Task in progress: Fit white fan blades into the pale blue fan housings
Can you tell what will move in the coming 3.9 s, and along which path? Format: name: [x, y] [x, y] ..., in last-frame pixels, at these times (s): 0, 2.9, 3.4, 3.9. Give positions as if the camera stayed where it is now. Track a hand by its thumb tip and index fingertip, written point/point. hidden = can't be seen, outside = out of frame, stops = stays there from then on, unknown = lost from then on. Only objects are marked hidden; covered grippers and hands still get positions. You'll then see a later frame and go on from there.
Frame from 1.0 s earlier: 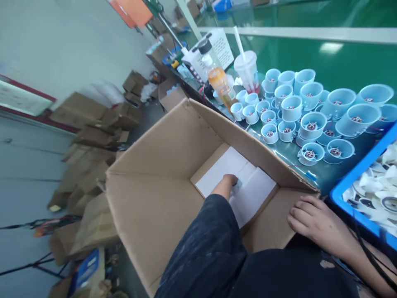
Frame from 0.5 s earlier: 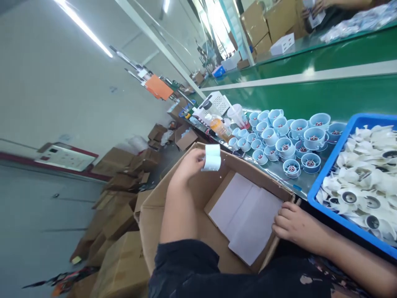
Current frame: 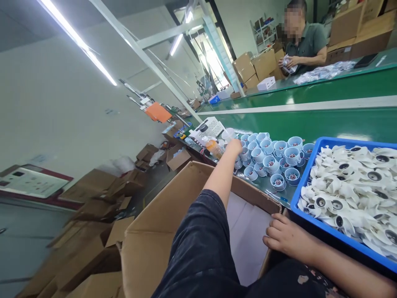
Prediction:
large open cardboard box: [192, 232] [223, 217] stops
left hand: [246, 147]/[243, 145] [267, 168]/[259, 155] unknown

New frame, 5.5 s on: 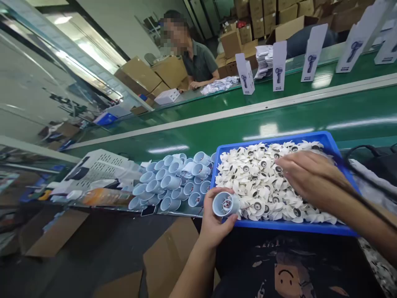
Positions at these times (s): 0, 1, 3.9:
pale blue fan housing: [225, 204] [241, 202] [245, 198]
white fan blade: hidden [257, 176] [249, 197]
left hand: [238, 214]/[223, 191] [255, 215]/[245, 187] [259, 207]/[254, 180]

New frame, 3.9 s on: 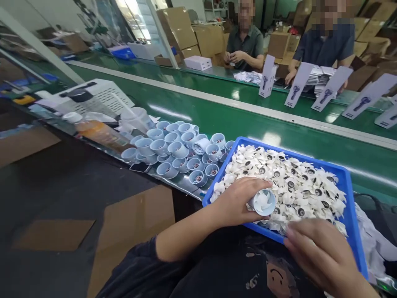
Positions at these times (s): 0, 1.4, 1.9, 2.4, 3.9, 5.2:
pale blue fan housing: [264, 201] [273, 138] stops
pale blue fan housing: hidden hidden [231, 118] [361, 266] [261, 204] [259, 211]
left hand: [269, 215]/[276, 187] [234, 129]/[231, 118] [221, 125]/[220, 116] [296, 267]/[298, 217] [259, 215]/[256, 187] [259, 227]/[267, 195]

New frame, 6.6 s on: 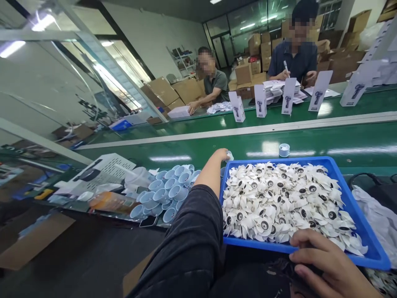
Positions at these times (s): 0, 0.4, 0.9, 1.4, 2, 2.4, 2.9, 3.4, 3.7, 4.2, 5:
pale blue fan housing: [228, 156] [244, 155] stops
pale blue fan housing: hidden hidden [186, 180] [296, 237] [323, 255] [251, 215] [245, 219] [262, 227] [265, 233] [253, 225] [217, 156]
white fan blade: hidden hidden hidden hidden hidden hidden hidden [285, 224] [272, 224] [253, 225] [217, 155]
left hand: [233, 154]/[231, 148] [222, 163]/[225, 152] [198, 188]/[188, 171] [315, 265]/[306, 214] [366, 291]/[345, 242] [265, 225]/[256, 199] [261, 230]/[252, 205] [270, 239]/[264, 213] [270, 236]/[270, 219] [269, 238]/[260, 208] [215, 170]/[218, 159]
right hand: [301, 258]/[292, 262] [310, 258]/[301, 255] unknown

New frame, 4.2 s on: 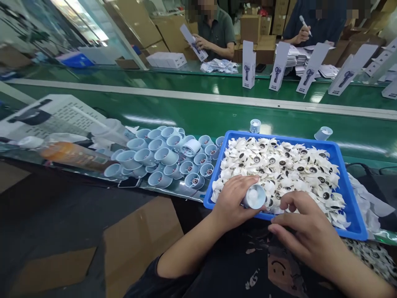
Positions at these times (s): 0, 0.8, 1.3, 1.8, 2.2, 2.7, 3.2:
pale blue fan housing: [254, 197] [215, 123] [232, 127] stops
pale blue fan housing: hidden hidden [213, 115] [351, 229] [364, 247] [298, 201] [257, 190]
white fan blade: [255, 197] [215, 123] hidden hidden hidden hidden hidden
left hand: [270, 210]/[265, 183] [212, 139]/[215, 128] [219, 128]/[215, 112] [325, 242]/[326, 206] [347, 256]/[338, 234] [286, 209]/[284, 179] [264, 200]/[256, 178]

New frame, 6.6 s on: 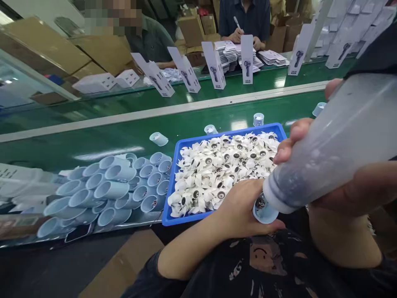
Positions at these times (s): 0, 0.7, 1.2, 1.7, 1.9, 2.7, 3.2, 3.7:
pale blue fan housing: [265, 209] [242, 198] [189, 209] [194, 201] [206, 199] [203, 200] [220, 204] [216, 207]
translucent bottle with green lid: [335, 141] [316, 136] [301, 133] [301, 133] [301, 133] [301, 133] hidden hidden
white fan blade: hidden hidden hidden hidden hidden [251, 173] [222, 199] [217, 205]
left hand: [281, 220]/[277, 191] [256, 211]/[251, 182] [213, 213]/[195, 194] [211, 206]/[195, 185] [216, 207]/[208, 183] [215, 207]/[201, 187] [230, 209]/[223, 187] [224, 208]/[221, 190]

